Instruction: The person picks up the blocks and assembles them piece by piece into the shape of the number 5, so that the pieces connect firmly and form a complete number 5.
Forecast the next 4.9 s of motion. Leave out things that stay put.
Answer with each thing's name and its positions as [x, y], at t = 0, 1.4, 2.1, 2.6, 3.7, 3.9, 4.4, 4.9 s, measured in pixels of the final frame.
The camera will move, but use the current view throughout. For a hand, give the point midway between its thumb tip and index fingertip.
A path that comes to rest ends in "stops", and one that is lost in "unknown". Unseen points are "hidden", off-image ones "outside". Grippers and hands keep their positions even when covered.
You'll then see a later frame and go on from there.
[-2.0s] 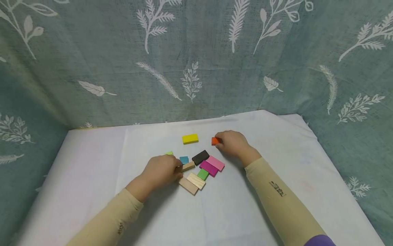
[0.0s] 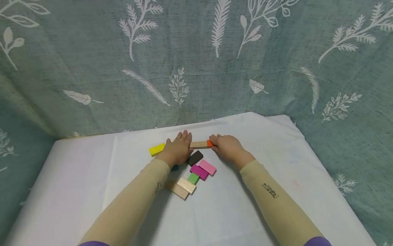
yellow block: [157, 149] [152, 155] [179, 153] [181, 151] stops
black block: [195, 158] [193, 170] [191, 176] [191, 176] [185, 175] [181, 173] [183, 169] [184, 168]
magenta block: [199, 172] [193, 184] [200, 190] stops
left hand: [187, 141] [155, 151] [179, 152] [180, 149] [182, 175] [177, 172] [178, 171] [173, 167]
right hand: [206, 143] [190, 182] [194, 159] [195, 159] [201, 172] [199, 172] unknown

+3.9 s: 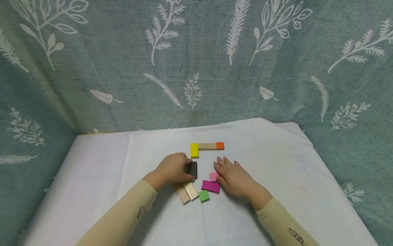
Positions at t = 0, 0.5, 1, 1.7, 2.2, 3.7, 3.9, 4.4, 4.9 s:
light pink block: [214, 177] [214, 177] [214, 177] [218, 177] [220, 177] [224, 172] [225, 171] [217, 166] [213, 164]
left hand: [188, 170] [189, 169] [184, 165] [191, 157] [192, 158] unknown

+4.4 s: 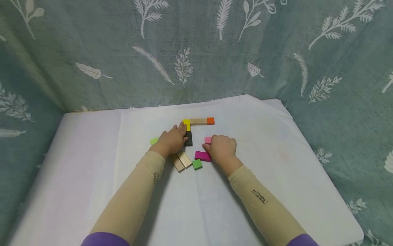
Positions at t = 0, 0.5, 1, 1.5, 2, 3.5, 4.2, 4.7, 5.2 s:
light pink block: [208, 140] [204, 139] [201, 141] [206, 142] [227, 143] stops
plain wooden block: [177, 163] [177, 163] [177, 163] [177, 163] [180, 165] [202, 145] [197, 142] stops
right hand: [205, 147] [201, 137] [197, 140] [205, 147] [179, 168] [204, 139] [196, 141] [195, 142] unknown

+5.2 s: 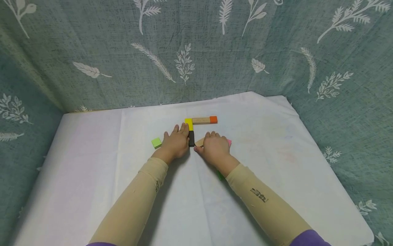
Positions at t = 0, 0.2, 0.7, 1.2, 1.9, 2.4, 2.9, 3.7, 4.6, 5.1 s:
small blue block: hidden hidden hidden hidden hidden [172, 145] [172, 145] [162, 153] [168, 170] [223, 138]
left hand: [183, 131] [183, 131] [184, 130] [187, 131] [183, 142] [151, 145] [165, 134] [170, 122] [174, 125] [188, 129]

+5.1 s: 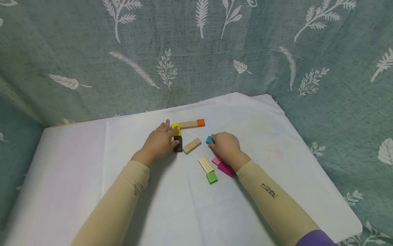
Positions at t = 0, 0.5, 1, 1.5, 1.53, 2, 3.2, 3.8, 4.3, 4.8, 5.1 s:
light pink block: [216, 161] [216, 161] [216, 161] [222, 157] [222, 158] [223, 154] [214, 153] stops
magenta block: [226, 169] [226, 169] [226, 169] [226, 169] [226, 169] [226, 169] [226, 169] [226, 169] [238, 172] [229, 175] [226, 173]
pale striped wooden block: [206, 165] [206, 165] [206, 165] [206, 165] [206, 165] [206, 165] [206, 164] [199, 169] [186, 173] [173, 176] [173, 176]
small green block: [212, 178] [212, 178] [212, 178] [212, 178] [212, 178] hidden [212, 179] [205, 182] [177, 185] [177, 189] [177, 189]
left hand: [174, 134] [170, 137] [169, 139] [187, 150] [188, 150] [211, 184] [207, 183] [200, 189] [176, 182] [177, 133] [175, 134]
right hand: [206, 144] [204, 145] [205, 143] [216, 157] [215, 158] [220, 156] [208, 156] [210, 154] [229, 171] [221, 173] [220, 174]

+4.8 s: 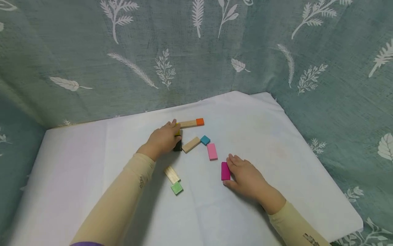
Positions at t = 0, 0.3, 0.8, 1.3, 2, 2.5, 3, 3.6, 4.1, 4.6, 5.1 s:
magenta block: [225, 172] [223, 170] [216, 169] stops
pale striped wooden block: [172, 175] [172, 175] [172, 175] [172, 175] [172, 175] [175, 176] [172, 170] [207, 186] [210, 180] [206, 181] [206, 181]
small green block: [177, 189] [177, 189] [177, 189] [177, 189] [177, 189] [177, 189] [177, 189] hidden hidden [177, 189] [185, 182]
left hand: [176, 132] [175, 134] [175, 134] [175, 134] [174, 131] [165, 170] [167, 178] [195, 187] [200, 183] [175, 191] [178, 189]
right hand: [220, 172] [219, 173] [214, 171] [212, 170] [211, 166] [209, 158] unknown

